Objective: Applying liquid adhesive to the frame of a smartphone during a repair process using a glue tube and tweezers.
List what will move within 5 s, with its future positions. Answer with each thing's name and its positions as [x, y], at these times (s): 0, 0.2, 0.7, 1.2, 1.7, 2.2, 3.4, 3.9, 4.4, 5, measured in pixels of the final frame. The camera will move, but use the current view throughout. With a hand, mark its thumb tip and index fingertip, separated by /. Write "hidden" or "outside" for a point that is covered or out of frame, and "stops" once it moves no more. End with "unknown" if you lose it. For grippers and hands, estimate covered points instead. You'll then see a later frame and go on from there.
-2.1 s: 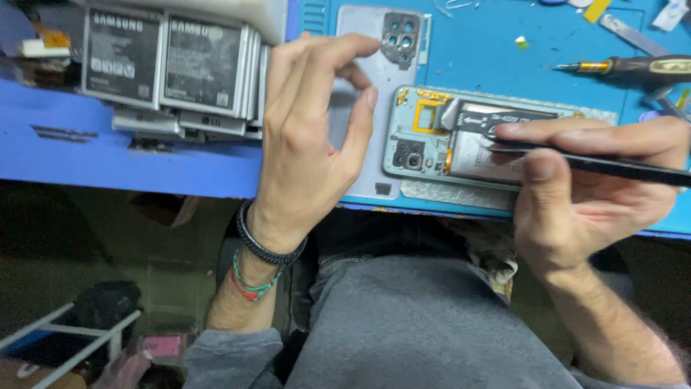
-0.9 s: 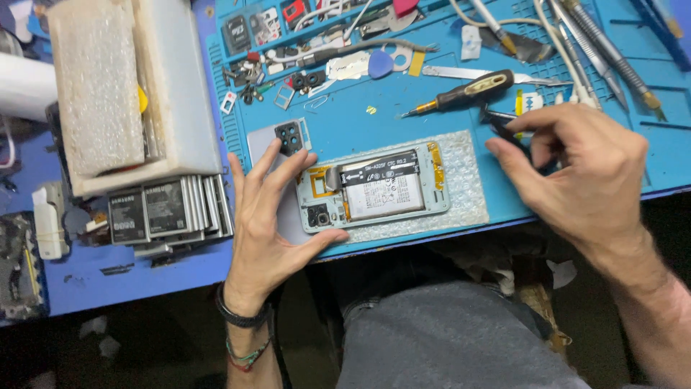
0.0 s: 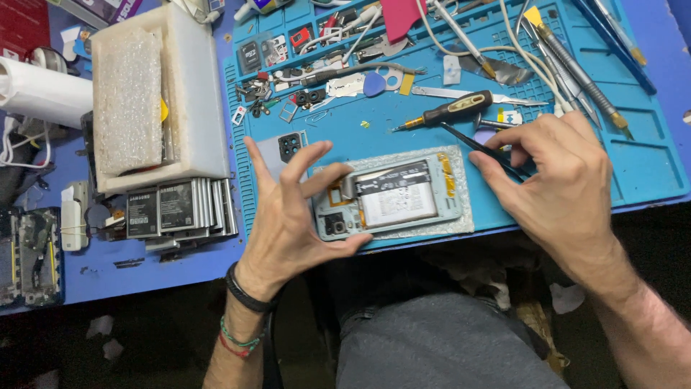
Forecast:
gold and purple glue tube: [267, 4] [267, 4] outside [273, 33] [324, 85] [355, 66] [324, 60] [327, 69] [334, 65] [323, 67]
small white glue cap: [242, 13] [242, 13] [206, 14] [238, 52] [273, 94] hidden [273, 77] [275, 85] [285, 73] hidden
left hand: [375, 234]/[316, 157] [378, 235]/[313, 149] [337, 218]/[316, 189] [340, 239]/[314, 188] [314, 200]/[289, 167] [356, 81]/[335, 28] [273, 62]/[287, 127] [279, 74]/[292, 125] [289, 62]/[299, 91] [295, 70]/[296, 80]
right hand: [475, 150]/[492, 143] [472, 153]/[482, 137] [277, 33]/outside outside [328, 110]/[324, 65] [372, 82]/[356, 48] [350, 75]/[354, 28] [354, 80]/[356, 41] [361, 77]/[362, 44] [355, 78]/[360, 49]

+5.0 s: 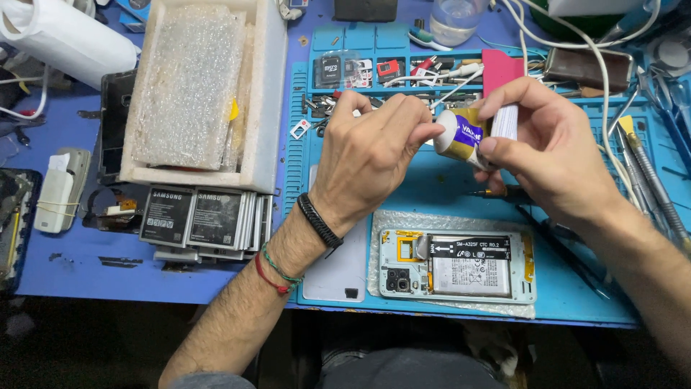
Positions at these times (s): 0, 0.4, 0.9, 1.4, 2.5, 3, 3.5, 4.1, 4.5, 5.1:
gold and purple glue tube: [473, 134] [480, 126] [508, 106] [489, 107] [437, 120] [447, 115] [453, 104] [443, 110] [446, 109] [445, 90]
left hand: [440, 128]/[418, 129] [418, 96]/[397, 163] [422, 114]/[388, 125] [400, 109]/[404, 65] [430, 119]/[421, 103] [418, 123]/[409, 126] [456, 152]/[444, 142] [422, 134]/[430, 139] [438, 144]/[432, 143] [460, 151]/[426, 119]
right hand: [478, 144]/[486, 115] [500, 136]/[504, 116] [511, 129]/[530, 98] [492, 125]/[501, 97] [440, 187]/[437, 141] [459, 163]/[477, 154] [459, 151]/[469, 144] [454, 152]/[456, 140] [463, 132]/[473, 130] [482, 139]/[490, 137]

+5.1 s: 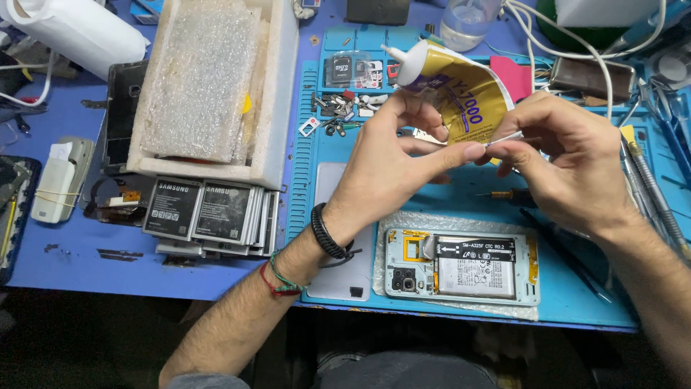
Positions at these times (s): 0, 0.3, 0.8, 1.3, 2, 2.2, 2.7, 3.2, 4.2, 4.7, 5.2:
gold and purple glue tube: [459, 92] [483, 176] [483, 193] [495, 188] [491, 192] [479, 176] [495, 187] [460, 156] [457, 168] [461, 172] [461, 161]
left hand: [474, 152]/[438, 120] [448, 175]/[458, 82] [479, 180]/[473, 183] [464, 188]/[489, 184] [461, 194]/[490, 192] [463, 183]/[483, 185] [455, 201]/[501, 178] [491, 174]/[511, 179] [489, 197]/[499, 186] [495, 201]/[507, 186] [490, 198]/[512, 223]
right hand: [493, 142]/[500, 141] [502, 152]/[497, 147] [490, 159]/[529, 131] [500, 147]/[516, 142] [496, 152]/[523, 147] [493, 155]/[497, 139] [504, 148]/[538, 128] [495, 175]/[495, 164] [486, 170]/[516, 142] [490, 170]/[519, 154] [509, 178]/[509, 159]

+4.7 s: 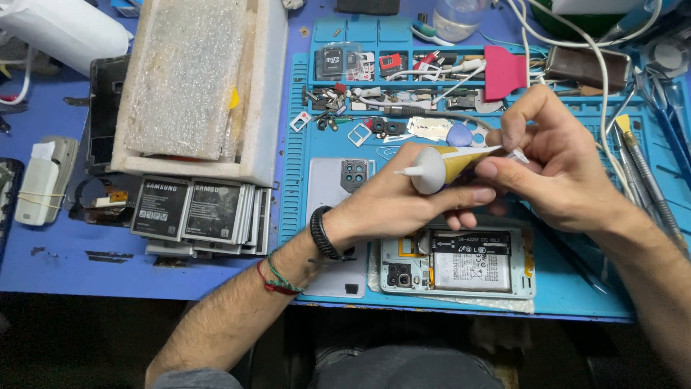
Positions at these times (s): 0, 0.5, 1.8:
gold and purple glue tube: [456, 165] [456, 155] [465, 120]
left hand: [491, 195]/[503, 179] [486, 193]/[508, 217] [473, 153]/[483, 130]
right hand: [485, 163]/[515, 147] [505, 171]/[504, 151] [497, 157]/[508, 127]

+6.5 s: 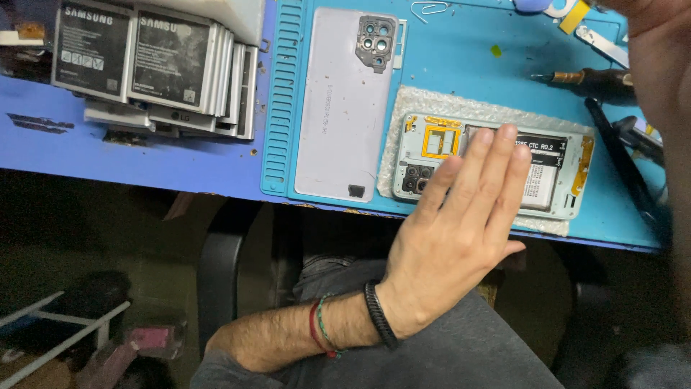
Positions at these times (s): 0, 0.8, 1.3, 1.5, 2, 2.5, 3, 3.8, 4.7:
left hand: [514, 245]/[525, 149] [506, 203]/[522, 185] [499, 198]/[502, 188] [500, 199]/[505, 189] [501, 200]/[509, 188] [497, 197]/[508, 183] [500, 197]/[512, 181] [496, 197]/[509, 183] [501, 202]/[513, 185]
right hand: [625, 7]/outside [498, 79]/[479, 69] [494, 88]/[481, 74] [494, 91]/[482, 80] [501, 93]/[490, 77] [499, 92]/[485, 80] [502, 93]/[486, 86] [503, 94]/[480, 84] [502, 97]/[480, 88]

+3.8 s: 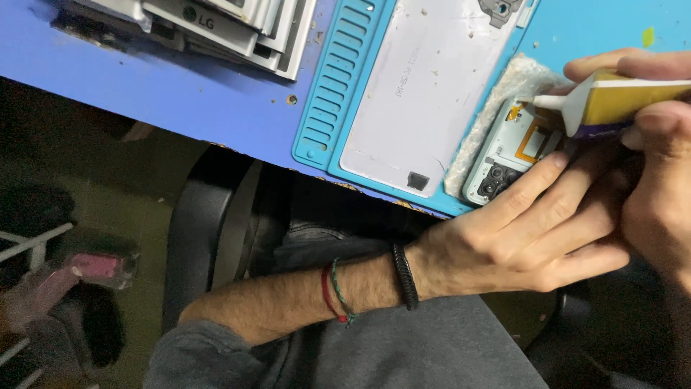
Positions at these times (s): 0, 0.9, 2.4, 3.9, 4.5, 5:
gold and purple glue tube: [622, 105] [623, 106] [626, 113] [631, 120] [637, 121] [637, 122]
right hand: [658, 99]/[608, 75] [656, 104]/[605, 80] [671, 106]/[587, 90] [683, 109]/[617, 97] outside/[644, 100] [689, 118]/[619, 101]

